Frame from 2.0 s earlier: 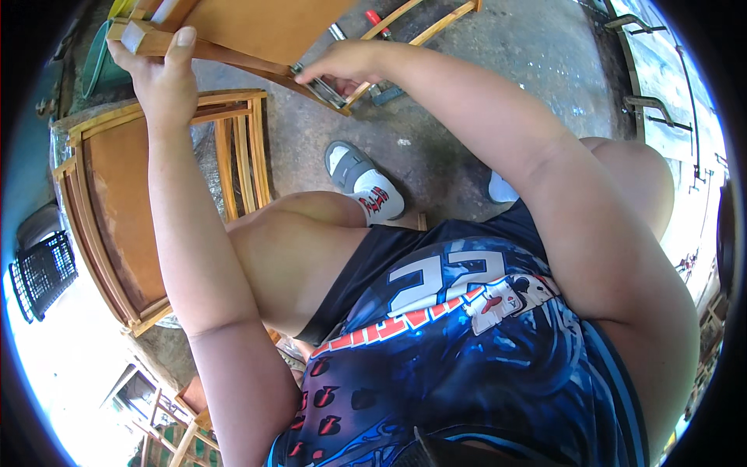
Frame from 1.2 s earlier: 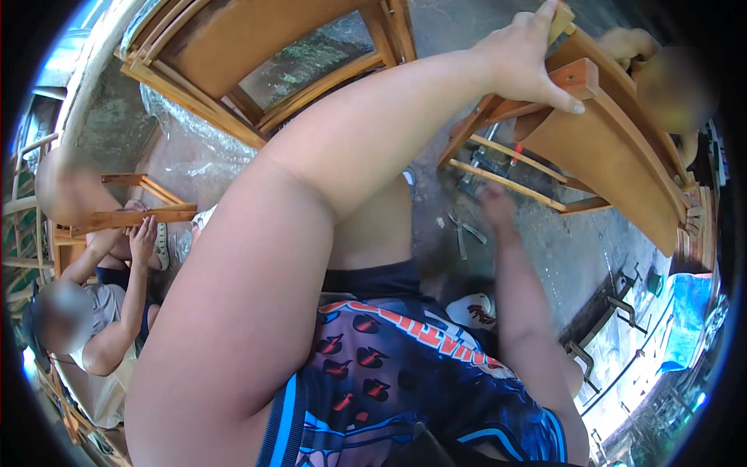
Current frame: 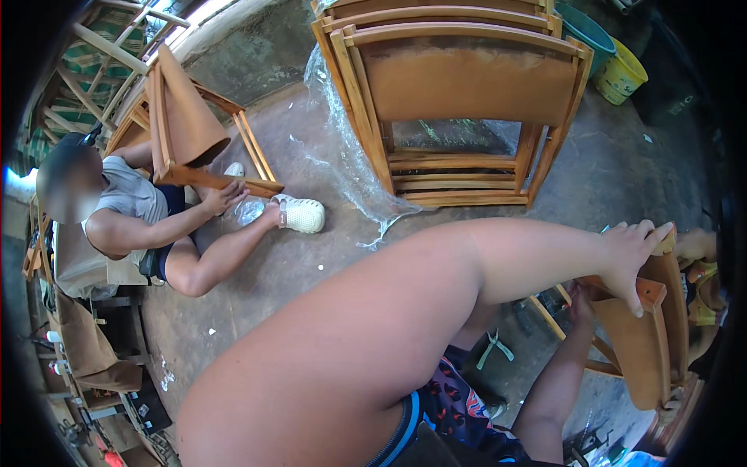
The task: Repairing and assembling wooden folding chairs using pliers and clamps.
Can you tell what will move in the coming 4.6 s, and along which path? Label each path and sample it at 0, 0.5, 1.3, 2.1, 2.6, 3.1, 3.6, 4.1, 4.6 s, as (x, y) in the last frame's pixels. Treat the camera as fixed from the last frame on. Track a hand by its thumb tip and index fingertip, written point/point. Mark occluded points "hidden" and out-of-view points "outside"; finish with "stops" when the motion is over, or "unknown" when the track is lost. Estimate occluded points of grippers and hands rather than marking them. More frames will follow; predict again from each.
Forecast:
wooden folding chair with tan seat: (624, 327) (635, 340) (618, 287) (627, 299) (624, 297) (625, 298) (625, 301) (627, 315) (632, 324)
left hand: (624, 315)/(660, 221) (655, 311)/(687, 221) (660, 260)/(674, 228) (653, 283)/(676, 235) (651, 276)/(672, 238) (651, 279)/(674, 240) (650, 283)/(674, 239) (643, 281)/(670, 212) (650, 278)/(674, 206)
right hand: (579, 280)/(573, 276) (589, 263)/(585, 257) (580, 257)/(577, 253) (589, 260)/(589, 254) (578, 264)/(579, 257) (587, 264)/(597, 252) (588, 269)/(587, 268) (492, 348)/(492, 346) (468, 333)/(470, 331)

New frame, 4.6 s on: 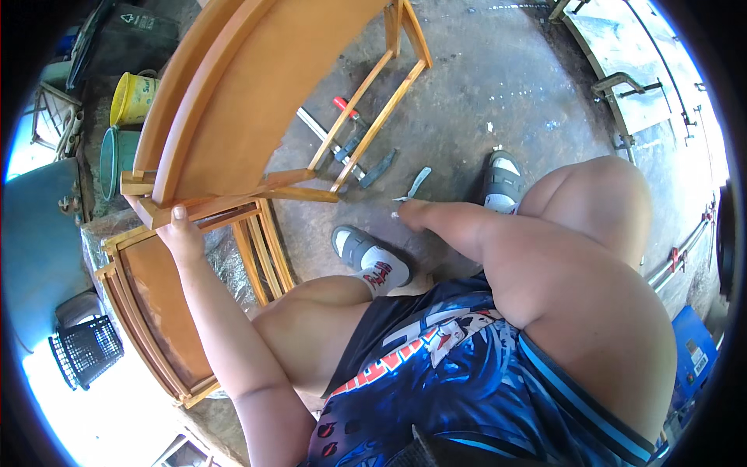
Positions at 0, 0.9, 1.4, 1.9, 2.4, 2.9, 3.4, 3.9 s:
wooden folding chair with tan seat: (271, 105) (291, 110) (255, 147) (250, 135) (241, 137) (291, 85) (251, 125) (277, 146)
silver multi-tool pliers: (413, 193) (409, 196) (406, 194) (402, 174) (392, 137) (431, 137) (456, 125) (428, 171)
left hand: (178, 205)/(129, 183) (220, 164)/(186, 159) (226, 159)/(144, 171) (228, 148)/(150, 157) (208, 133)/(155, 87) (239, 49)/(200, 40) (156, 123)/(135, 121) (189, 164)/(173, 153)
right hand: (413, 226)/(412, 222) (435, 189)/(420, 177) (420, 183)/(425, 183) (411, 139)/(408, 152) (406, 112)/(404, 121) (412, 133)/(410, 131) (419, 121)/(421, 123) (399, 148)/(398, 147)

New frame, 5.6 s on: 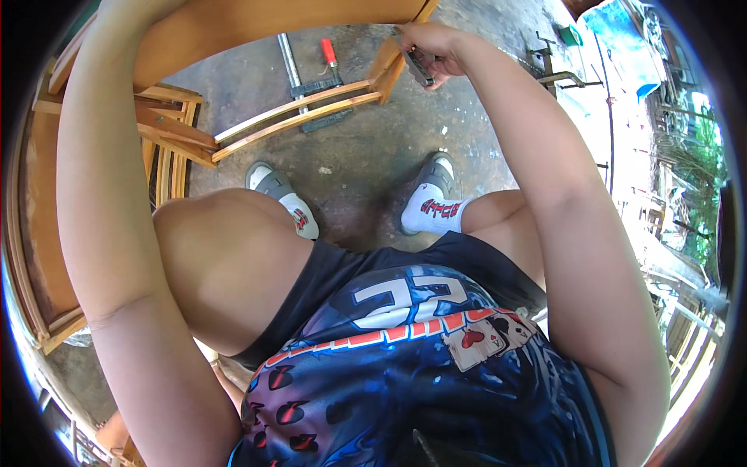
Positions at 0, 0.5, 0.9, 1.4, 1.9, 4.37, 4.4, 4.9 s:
wooden folding chair with tan seat: hidden (250, 22) (240, 40) (232, 45) (242, 33) (245, 38) (246, 38) (237, 37)
silver multi-tool pliers: (414, 61) (402, 49) (406, 67) (415, 61) (404, 60) (395, 63) (399, 62) (400, 58)

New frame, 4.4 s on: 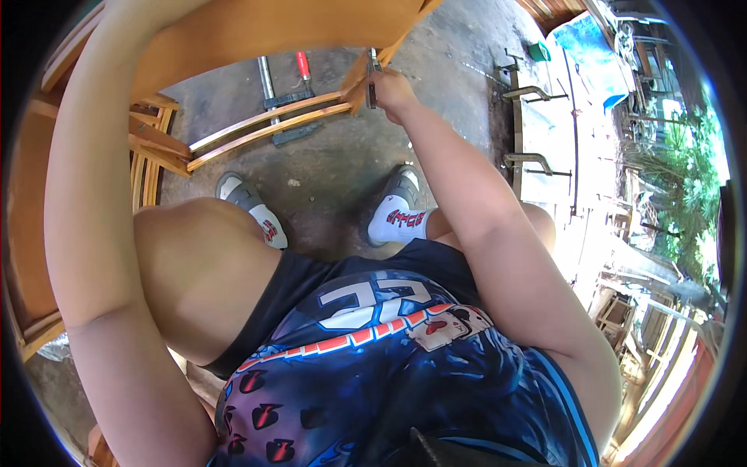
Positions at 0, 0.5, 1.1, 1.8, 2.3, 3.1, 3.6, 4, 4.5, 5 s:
wooden folding chair with tan seat: (239, 44) (231, 43) (236, 37) (234, 43) (243, 31) (255, 17) (296, 9) (306, 31) (315, 24) (266, 41)
silver multi-tool pliers: (372, 79) (373, 76) (371, 75) (369, 78) (374, 71) (356, 165) stops
right hand: (367, 76)/(364, 80) (374, 78)/(370, 82) (367, 81)/(364, 85) (364, 78)/(363, 76) (372, 42)/(370, 53) (371, 88)/(397, 59) outside outside outside (402, 11)/outside

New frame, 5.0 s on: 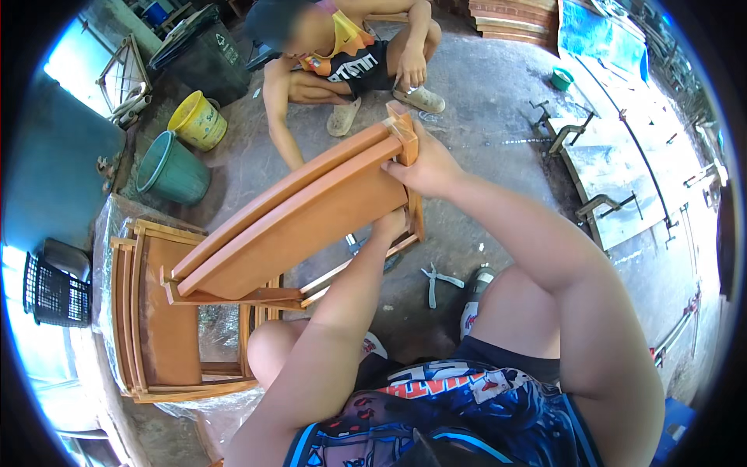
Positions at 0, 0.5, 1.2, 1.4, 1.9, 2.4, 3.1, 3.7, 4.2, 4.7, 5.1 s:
wooden folding chair with tan seat: (313, 224) (312, 226) (328, 222) (323, 227) (335, 223) (344, 221) (338, 222) (340, 218) (339, 220) (337, 222) (329, 224)
left hand: (402, 198)/(402, 196) (411, 204)/(411, 200) (405, 206)/(411, 210) (406, 202)/(408, 203) (397, 196)/(401, 198) (394, 197)/(400, 197) (392, 194)/(397, 198) (401, 199)/(406, 208) (395, 196)/(398, 200) stops
right hand: (389, 164)/(403, 129) (397, 167)/(408, 121) (391, 167)/(406, 130) (391, 161)/(411, 125) (392, 159)/(412, 126) (395, 157)/(415, 123) stops

